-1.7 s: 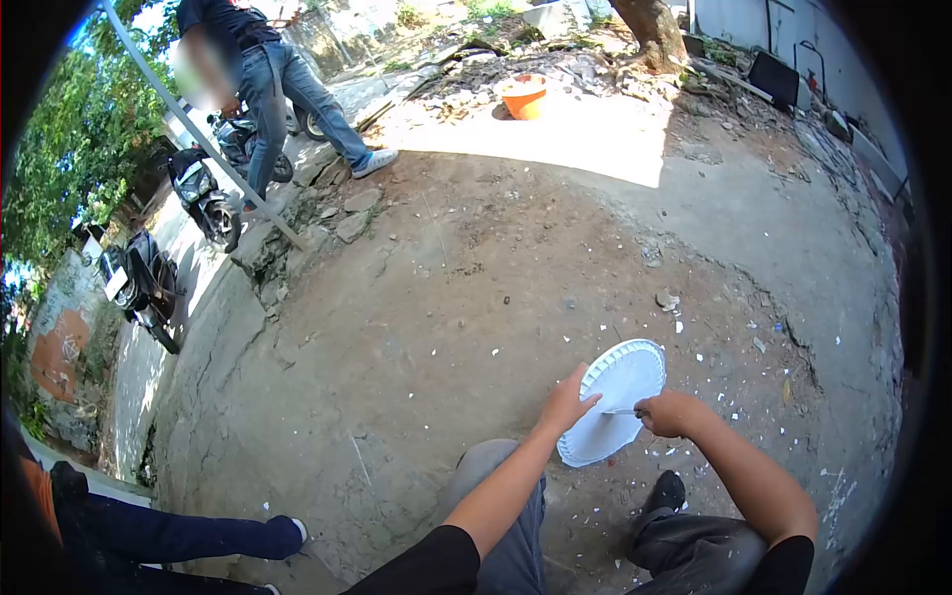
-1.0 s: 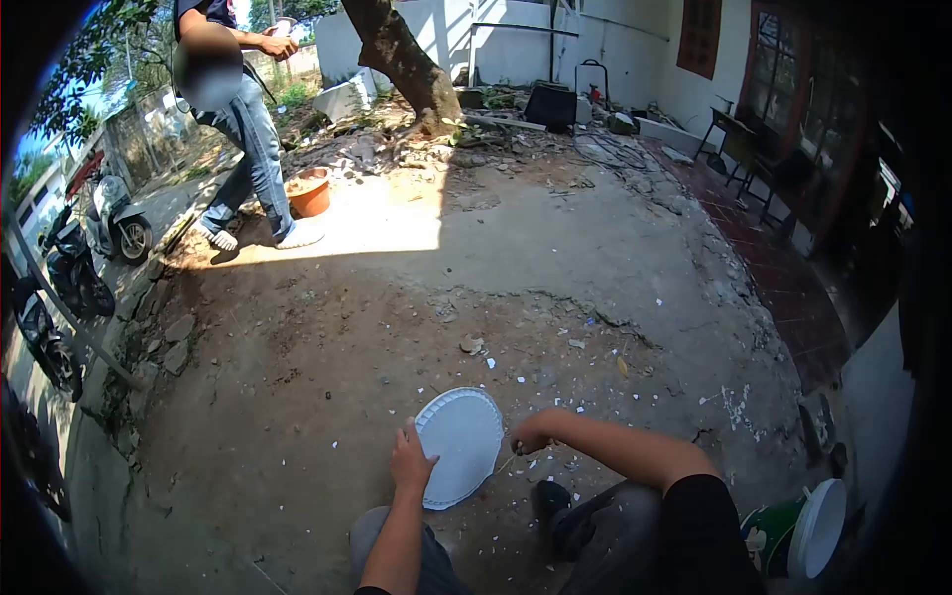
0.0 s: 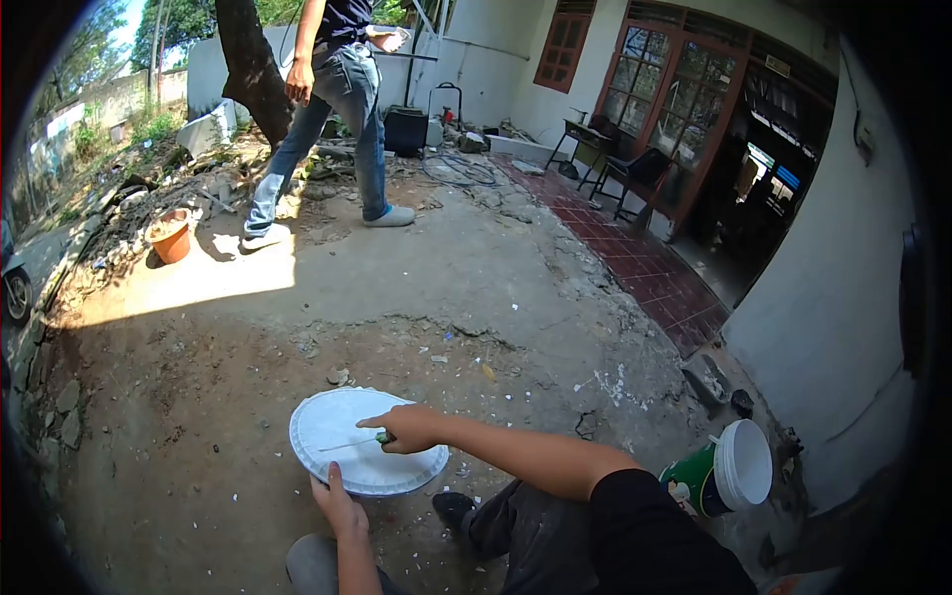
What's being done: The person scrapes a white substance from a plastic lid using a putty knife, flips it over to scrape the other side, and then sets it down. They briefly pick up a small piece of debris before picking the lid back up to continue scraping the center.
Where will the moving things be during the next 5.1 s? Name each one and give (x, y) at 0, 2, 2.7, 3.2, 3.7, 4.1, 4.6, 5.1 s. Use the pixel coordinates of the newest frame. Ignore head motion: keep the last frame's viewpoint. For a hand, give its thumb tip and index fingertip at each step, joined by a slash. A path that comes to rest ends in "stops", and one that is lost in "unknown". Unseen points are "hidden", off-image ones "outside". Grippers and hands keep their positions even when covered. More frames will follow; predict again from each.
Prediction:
round white plastic bucket lid: (366, 440) hidden (335, 441) (307, 451) (344, 435) (366, 435) (355, 436) (342, 440)
putty knife with green handle: (369, 440) hidden (335, 453) (313, 469) (344, 447) (361, 442) (353, 448) (338, 453)

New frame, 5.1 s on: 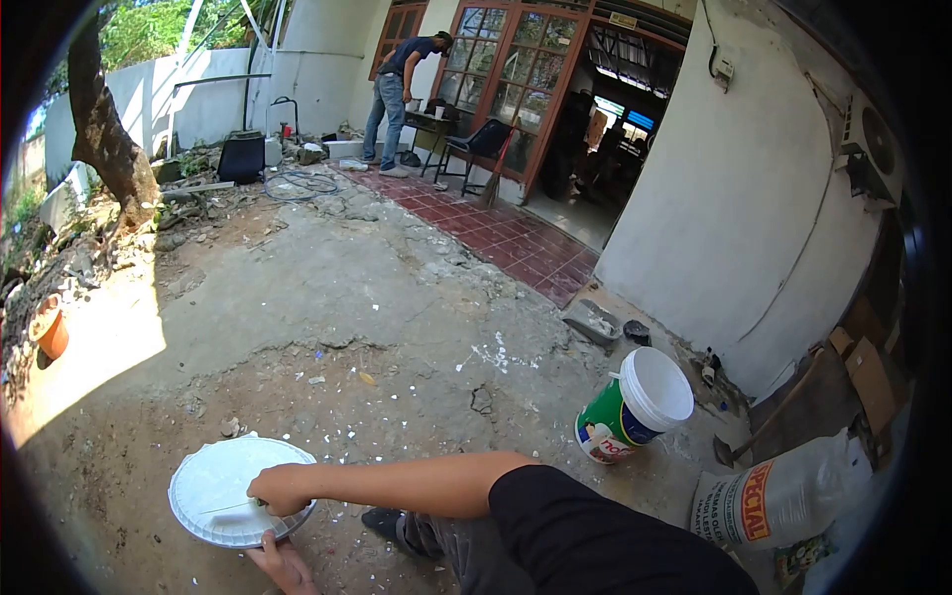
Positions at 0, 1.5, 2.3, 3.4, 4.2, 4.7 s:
round white plastic bucket lid: (242, 491) (184, 514) (186, 513) (199, 503) (212, 496) (219, 494)
putty knife with green handle: (244, 504) (237, 499) (229, 488) (196, 501) (222, 495) (213, 489)
left hand: (264, 532)/(240, 515) (234, 550)/(193, 544) (237, 553)/(196, 538) (252, 560)/(210, 537) (253, 551)/(213, 533) (247, 558)/(213, 534)
right hand: (278, 510)/(271, 505) (258, 501)/(233, 497) (251, 491)/(230, 484) (221, 511)/(199, 505) (237, 495)/(216, 492) (232, 497)/(214, 495)

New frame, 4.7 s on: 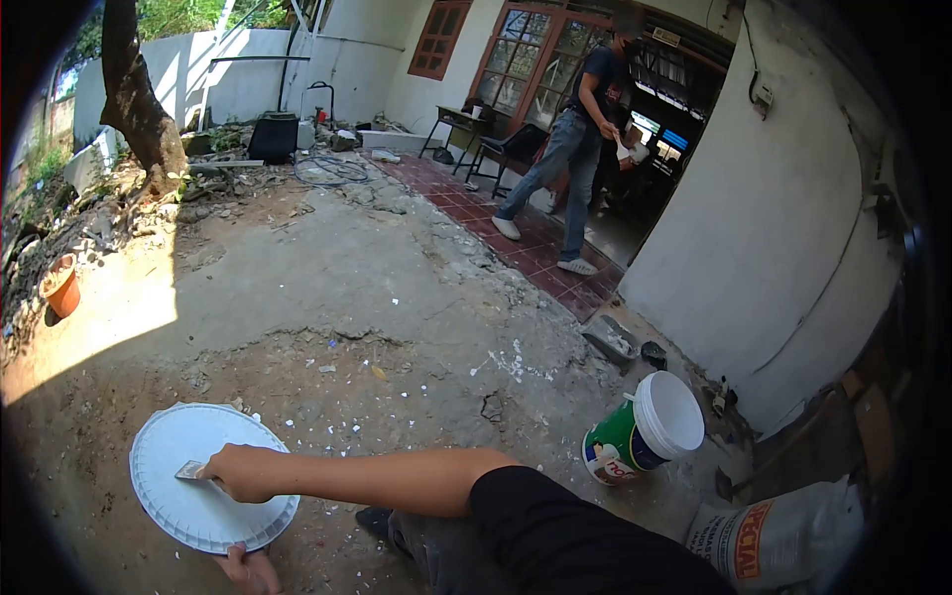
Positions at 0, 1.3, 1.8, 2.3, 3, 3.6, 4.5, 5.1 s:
round white plastic bucket lid: (213, 477) hidden hidden (335, 481) (286, 501) (286, 502) (289, 510) (289, 510)
putty knife with green handle: (207, 473) hidden hidden (296, 421) (303, 488) (305, 502) (304, 505) (298, 505)

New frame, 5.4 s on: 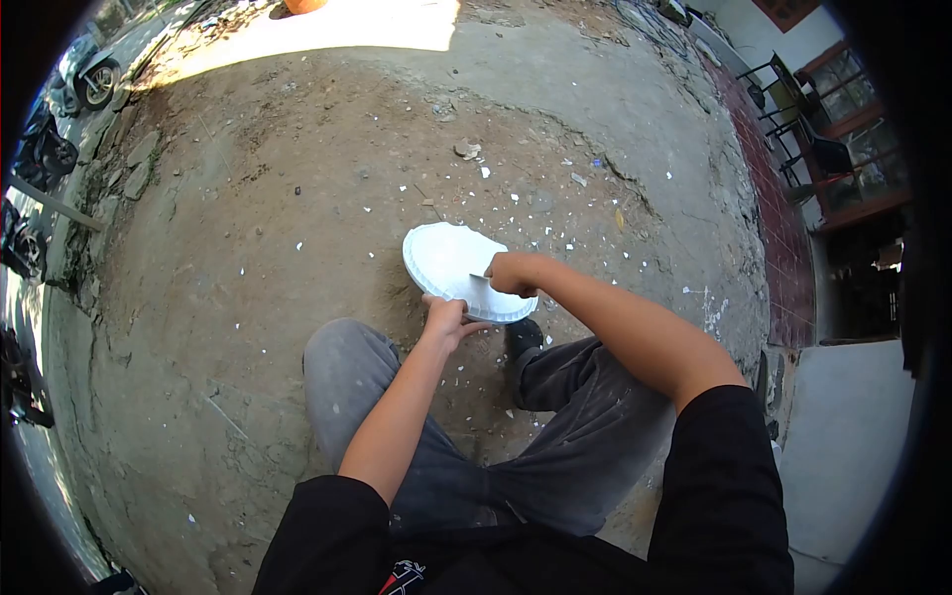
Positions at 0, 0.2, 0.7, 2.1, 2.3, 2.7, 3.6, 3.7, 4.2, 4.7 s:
round white plastic bucket lid: (469, 272) (468, 272) (466, 273) (466, 267) (456, 265) (399, 250) (411, 229) (393, 215) (323, 164) (372, 120)
putty knife with green handle: (488, 278) (487, 279) (480, 289) (481, 276) (473, 269) (453, 200) (403, 112) (383, 110) (333, 100) (388, 62)
left hand: (466, 304)/(448, 288) (465, 303)/(446, 288) (459, 307)/(440, 293) (468, 293)/(448, 283) (462, 285)/(439, 275) (418, 230)/(399, 239) (231, 468)/(215, 471) (239, 467)/(224, 465) stops
right hand: (506, 284)/(502, 287) (501, 279)/(505, 281) (501, 290)/(497, 299) (498, 283)/(483, 280) (494, 279)/(477, 270) (472, 247)/(461, 227) (434, 157)/(425, 143) (416, 150)/(407, 137) (350, 135)/(356, 119) (403, 91)/(403, 80)

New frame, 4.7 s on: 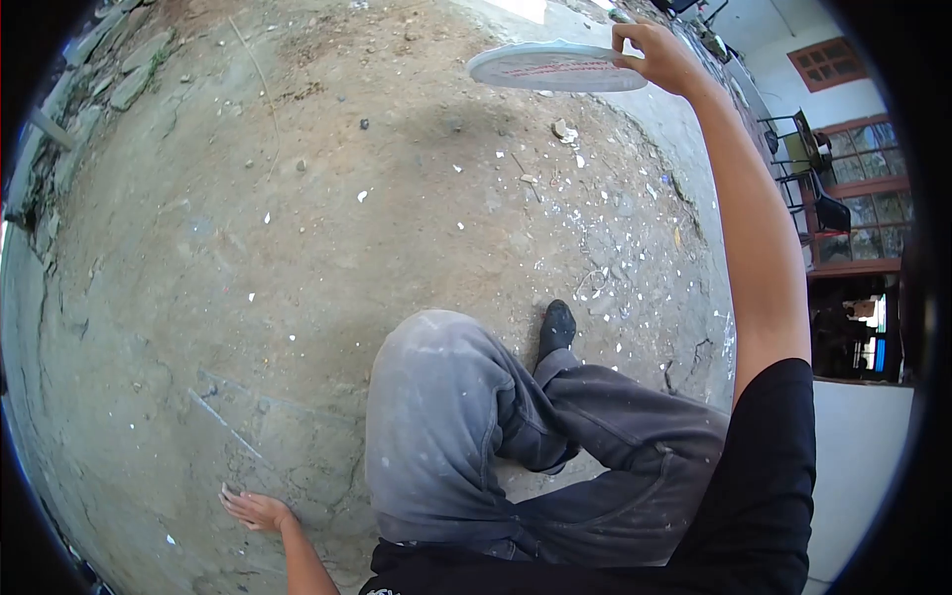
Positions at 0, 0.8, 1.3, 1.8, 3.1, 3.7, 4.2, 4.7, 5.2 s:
round white plastic bucket lid: (559, 67) (733, 369) (709, 320) (629, 353) (594, 343) (569, 339) (566, 338) (567, 345) (564, 348)
putty knife with green handle: (617, 18) (807, 332) (755, 334) (646, 362) (648, 374) (628, 346) (615, 349) stops
left hand: (240, 493)/(221, 487) (366, 429)/(382, 381) (385, 387)/(376, 349) (607, 402)/(582, 390) (586, 379)/(581, 363) (578, 386)/(568, 371) (580, 387)/(570, 377) (597, 417)/(601, 410) (596, 414)/(598, 408)
right hand: (619, 56)/(625, 46) (778, 368)/(787, 364) (716, 363)/(728, 357) (631, 404)/(638, 394) (638, 387)/(644, 385) (630, 371)/(631, 373) (615, 374)/(616, 371) (616, 392)/(620, 383) (619, 382)/(619, 378)

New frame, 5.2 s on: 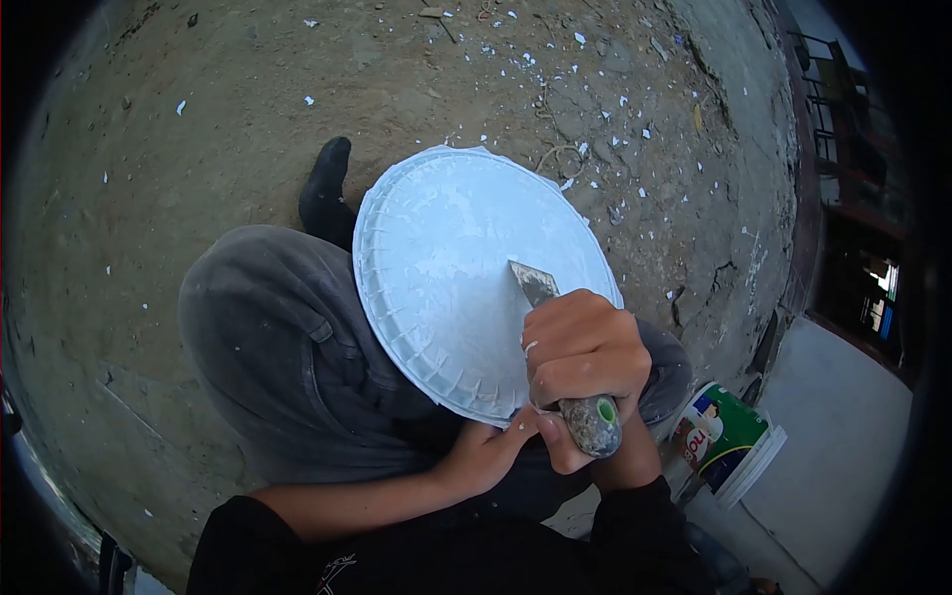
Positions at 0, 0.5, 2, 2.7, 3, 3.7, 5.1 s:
round white plastic bucket lid: (486, 286) (486, 281) (481, 272) (474, 270) (517, 287) (516, 303) (490, 284)
putty knife with green handle: (556, 330) (545, 341) (545, 381) (588, 302) (702, 315) (711, 439) (606, 442)
left hand: (532, 416)/(543, 398) (531, 418)/(540, 395) (524, 422)/(539, 397) (517, 394)/(507, 353) (458, 368)/(454, 304) (509, 389)/(489, 317) (507, 379)/(488, 333)
right hand: (545, 430)/(553, 407) (525, 413)/(541, 394) (523, 460)/(536, 451) (606, 362)/(608, 354) (751, 358)/(726, 353) (703, 476)/(701, 470) (608, 492)/(611, 480)

